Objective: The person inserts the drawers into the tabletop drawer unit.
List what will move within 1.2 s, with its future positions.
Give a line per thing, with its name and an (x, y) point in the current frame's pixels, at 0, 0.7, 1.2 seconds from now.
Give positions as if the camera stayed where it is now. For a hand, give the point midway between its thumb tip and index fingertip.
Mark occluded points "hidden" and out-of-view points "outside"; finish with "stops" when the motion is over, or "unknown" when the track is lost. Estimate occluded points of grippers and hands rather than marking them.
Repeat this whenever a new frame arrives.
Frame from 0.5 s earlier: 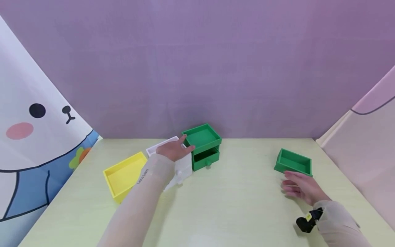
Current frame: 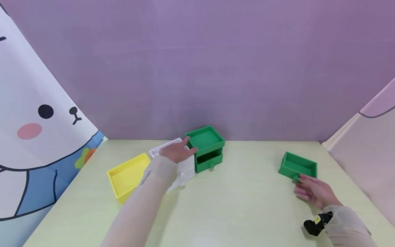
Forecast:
green plastic drawer with knob: (299, 167) (299, 169) (289, 169)
right hand: (298, 177) (293, 176) (289, 177)

